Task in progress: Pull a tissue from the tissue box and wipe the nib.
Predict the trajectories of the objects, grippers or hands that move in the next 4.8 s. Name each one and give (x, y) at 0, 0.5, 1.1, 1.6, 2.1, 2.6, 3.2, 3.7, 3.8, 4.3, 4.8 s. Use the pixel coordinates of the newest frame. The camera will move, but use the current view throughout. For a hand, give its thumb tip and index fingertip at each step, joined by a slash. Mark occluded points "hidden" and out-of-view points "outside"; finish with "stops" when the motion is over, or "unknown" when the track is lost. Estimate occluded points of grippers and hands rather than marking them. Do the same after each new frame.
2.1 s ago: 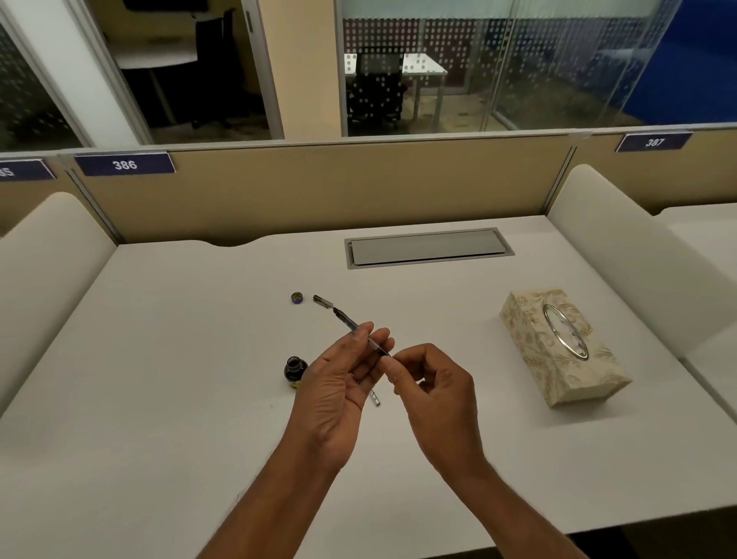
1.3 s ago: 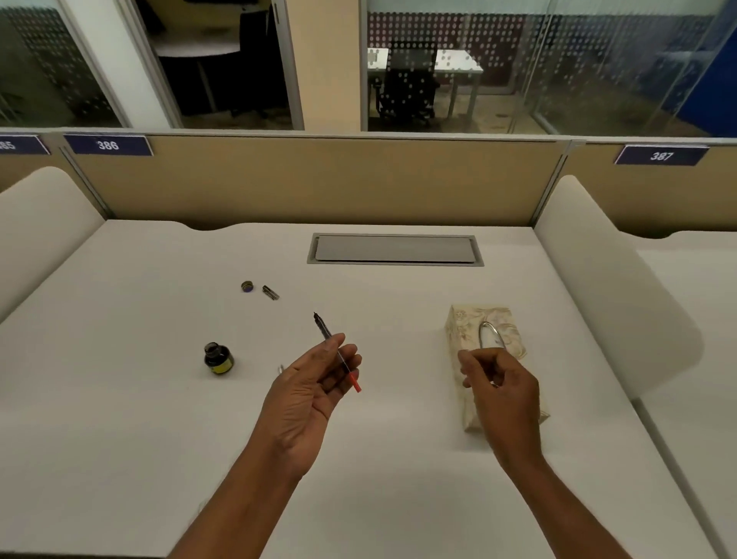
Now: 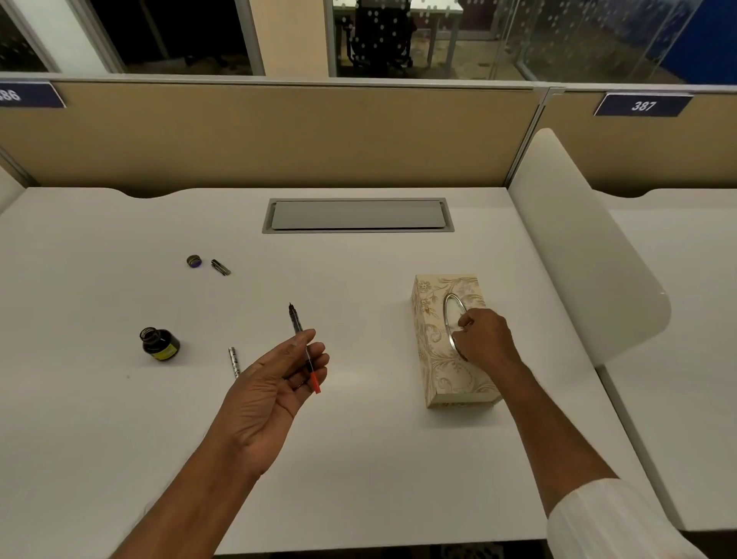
fountain pen nib section with red-tipped converter: (305, 348) (312, 346) (339, 349) (392, 347) (433, 336) (439, 345) (447, 361) (443, 357) (443, 356) (440, 350) (438, 347)
left hand: (306, 342)/(317, 336) (315, 339)/(325, 334) (341, 344)/(349, 340) (391, 344)/(400, 344) (435, 343)/(441, 357) (440, 349)/(443, 334) (438, 366)/(442, 340) (434, 364)/(441, 341) (435, 363)/(440, 339) (434, 357)/(441, 339) (435, 355)/(442, 337)
right hand: (462, 339)/(460, 328) (469, 337)/(463, 333) (467, 334)/(462, 335) (468, 337)/(461, 330) (468, 339)/(459, 330) (468, 336)/(461, 327) (469, 331)/(461, 321) (467, 323)/(462, 320) (468, 322)/(462, 320) (464, 325)/(467, 326) (454, 316)/(462, 323)

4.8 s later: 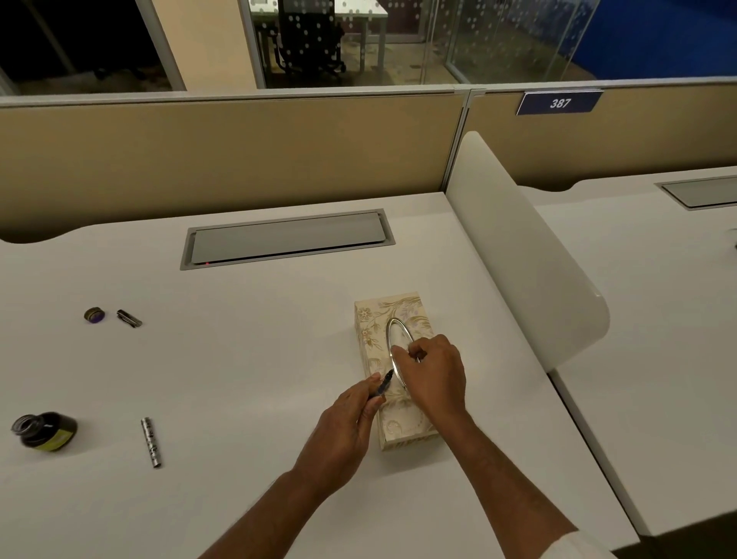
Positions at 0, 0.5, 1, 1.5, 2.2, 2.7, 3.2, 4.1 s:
fountain pen nib section with red-tipped converter: (381, 387) (379, 385) (380, 384) (381, 385) (376, 381) (325, 369) (226, 395) outside
white tissue: hidden (403, 337) (404, 337) (409, 322) (425, 297) (388, 358) (281, 442) outside
left hand: (378, 398)/(385, 374) (377, 397)/(386, 376) (378, 398)/(385, 374) (379, 398)/(386, 376) (380, 392)/(387, 396) (324, 361)/(348, 366) (225, 385)/(253, 389) outside
right hand: (397, 347)/(407, 353) (405, 346)/(405, 349) (416, 340)/(414, 344) (426, 332)/(422, 337) (444, 300)/(441, 305) (396, 318)/(407, 298) (274, 396)/(261, 360) outside

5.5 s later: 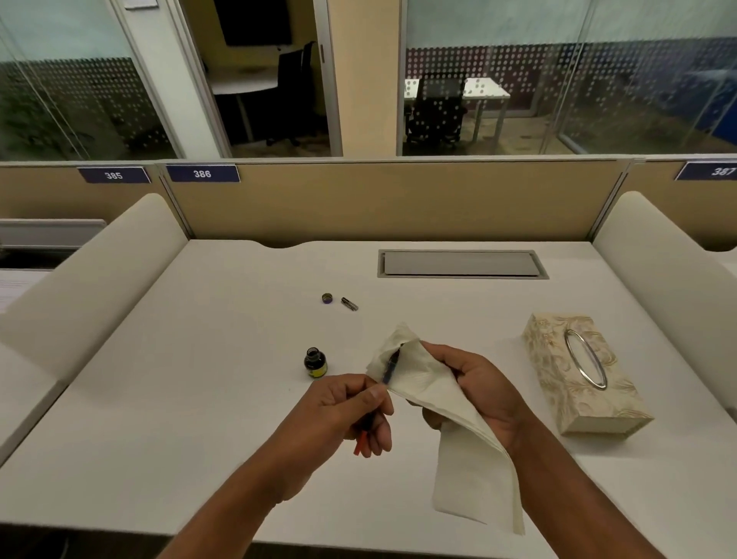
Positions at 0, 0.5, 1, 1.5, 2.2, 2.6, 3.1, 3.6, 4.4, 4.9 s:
fountain pen nib section with red-tipped converter: (377, 399) (344, 397) (353, 401) (358, 402) (360, 397) (364, 401) (371, 403) (367, 404) (366, 414) (366, 415)
white tissue: (451, 415) (416, 418) (419, 424) (415, 427) (413, 430) (425, 424) (437, 431) (419, 432) (416, 453) (414, 456)
left hand: (380, 385)/(390, 415) (349, 383)/(358, 411) (359, 385)/(369, 412) (366, 388)/(373, 408) (368, 388)/(373, 406) (366, 390)/(374, 414) (366, 400)/(378, 432) (362, 408)/(371, 438) (369, 430)/(365, 448) (369, 431)/(366, 444)
right hand: (415, 348)/(404, 363) (373, 354)/(356, 348) (384, 351)/(368, 353) (380, 351)/(364, 349) (387, 350)/(364, 349) (397, 336)/(383, 344) (390, 359)/(407, 366) (396, 360)/(369, 351) (381, 383)/(375, 390) (381, 385)/(378, 387)

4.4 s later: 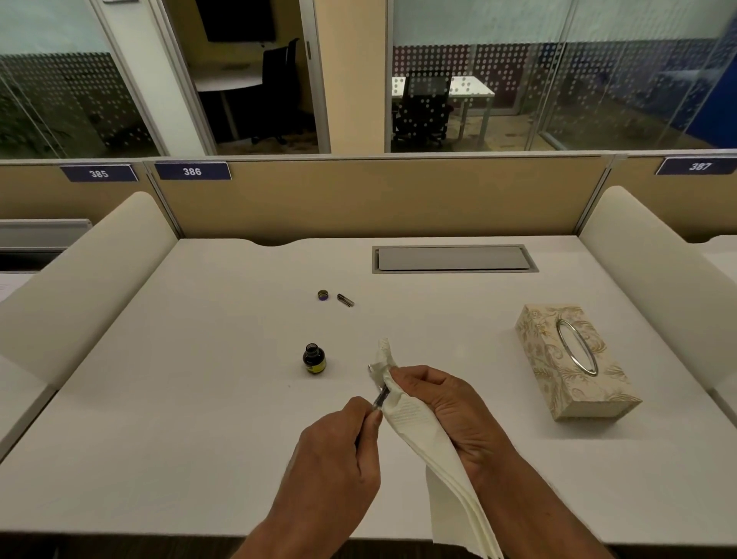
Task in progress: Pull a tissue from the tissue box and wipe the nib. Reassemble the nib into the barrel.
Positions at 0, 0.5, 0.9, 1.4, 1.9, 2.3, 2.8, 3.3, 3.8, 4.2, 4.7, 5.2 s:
fountain pen nib section with red-tipped converter: (378, 402) (378, 404) (378, 399) (375, 418) (360, 409) (349, 403) (353, 402) (334, 402) (325, 410) (315, 397) (308, 382) (308, 376)
white tissue: (427, 438) (425, 442) (424, 435) (409, 412) (393, 433) (397, 442) (402, 406) (374, 420) (344, 443) (331, 426) (323, 410) (320, 402)
left hand: (381, 418)/(378, 436) (380, 419)/(378, 431) (382, 413)/(377, 427) (372, 405)/(393, 420) (358, 406)/(387, 415) (346, 398)/(379, 407) (347, 399)/(383, 401) (334, 391)/(357, 398) (322, 410)/(344, 406) (310, 391)/(327, 387) (305, 378)/(316, 374) (306, 372)/(317, 367)
right hand: (391, 372)/(384, 380) (391, 374)/(387, 377) (399, 361)/(392, 365) (411, 341)/(412, 347) (395, 354)/(409, 348) (405, 374)/(383, 375) (398, 404)/(389, 395) (373, 396)/(365, 389) (328, 413)/(321, 429) (333, 408)/(326, 416) (390, 374)/(393, 377) (376, 379)/(380, 385)

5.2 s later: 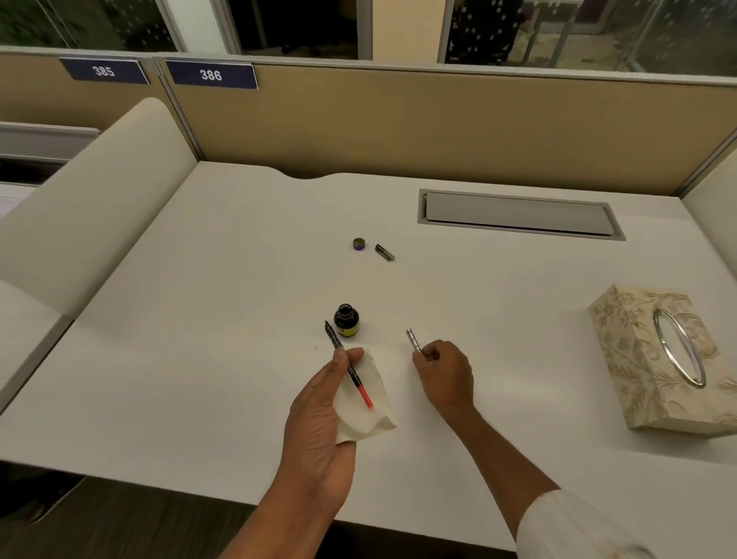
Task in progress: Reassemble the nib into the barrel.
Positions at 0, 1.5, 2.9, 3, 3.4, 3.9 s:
fountain pen nib section with red-tipped converter: (348, 363) (414, 347) (461, 363) (461, 367) (414, 389) (409, 402)
silver patterned pen barrel: (416, 343) (525, 488) outside outside (512, 544) outside
white tissue: (363, 399) (445, 435) (412, 443) (406, 444) (404, 469) (400, 485)
left hand: (346, 358)/(360, 352) (428, 367)/(442, 344) (407, 405)/(404, 336) (397, 415)/(398, 342) (396, 444)/(413, 365) (406, 418)/(413, 363)
right hand: (420, 355)/(423, 363) (480, 434)/(486, 448) (507, 440)/(479, 410) (505, 445)/(480, 417) (449, 446)/(442, 436) (444, 455)/(449, 461)

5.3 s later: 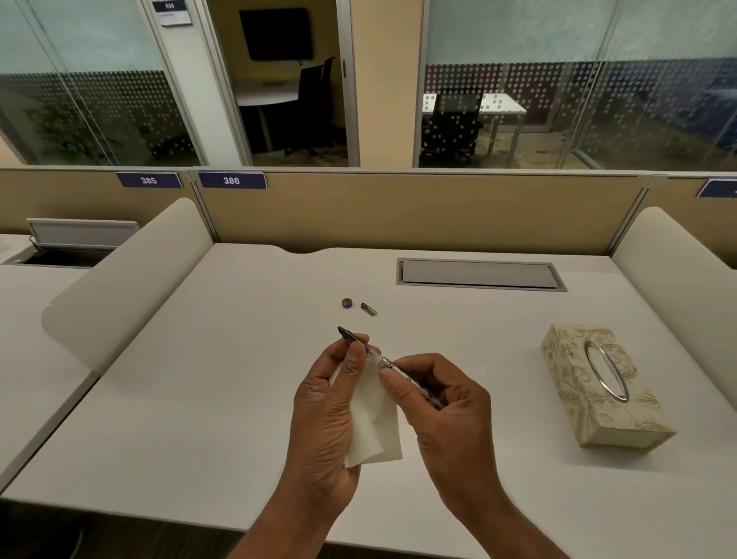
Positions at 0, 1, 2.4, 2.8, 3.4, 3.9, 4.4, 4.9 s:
fountain pen nib section with red-tipped converter: (359, 343) (370, 347) (373, 345) (373, 343) (374, 345) (375, 345) (377, 348) (379, 357)
silver patterned pen barrel: (409, 379) (408, 371) (412, 368) (422, 370) (412, 370) (418, 377) (408, 378) (404, 385)
left hand: (362, 354)/(370, 339) (378, 361)/(387, 345) (377, 351)/(388, 339) (377, 351)/(389, 338) (378, 354)/(391, 344) (381, 354)/(395, 346) (384, 357)/(398, 355) (383, 363)/(393, 360)
right hand: (390, 376)/(388, 373) (410, 362)/(400, 372) (416, 362)/(409, 377) (412, 366)/(413, 367) (413, 368)/(410, 378) (410, 374)/(406, 379) (411, 382)/(395, 404) (404, 388)/(393, 397)

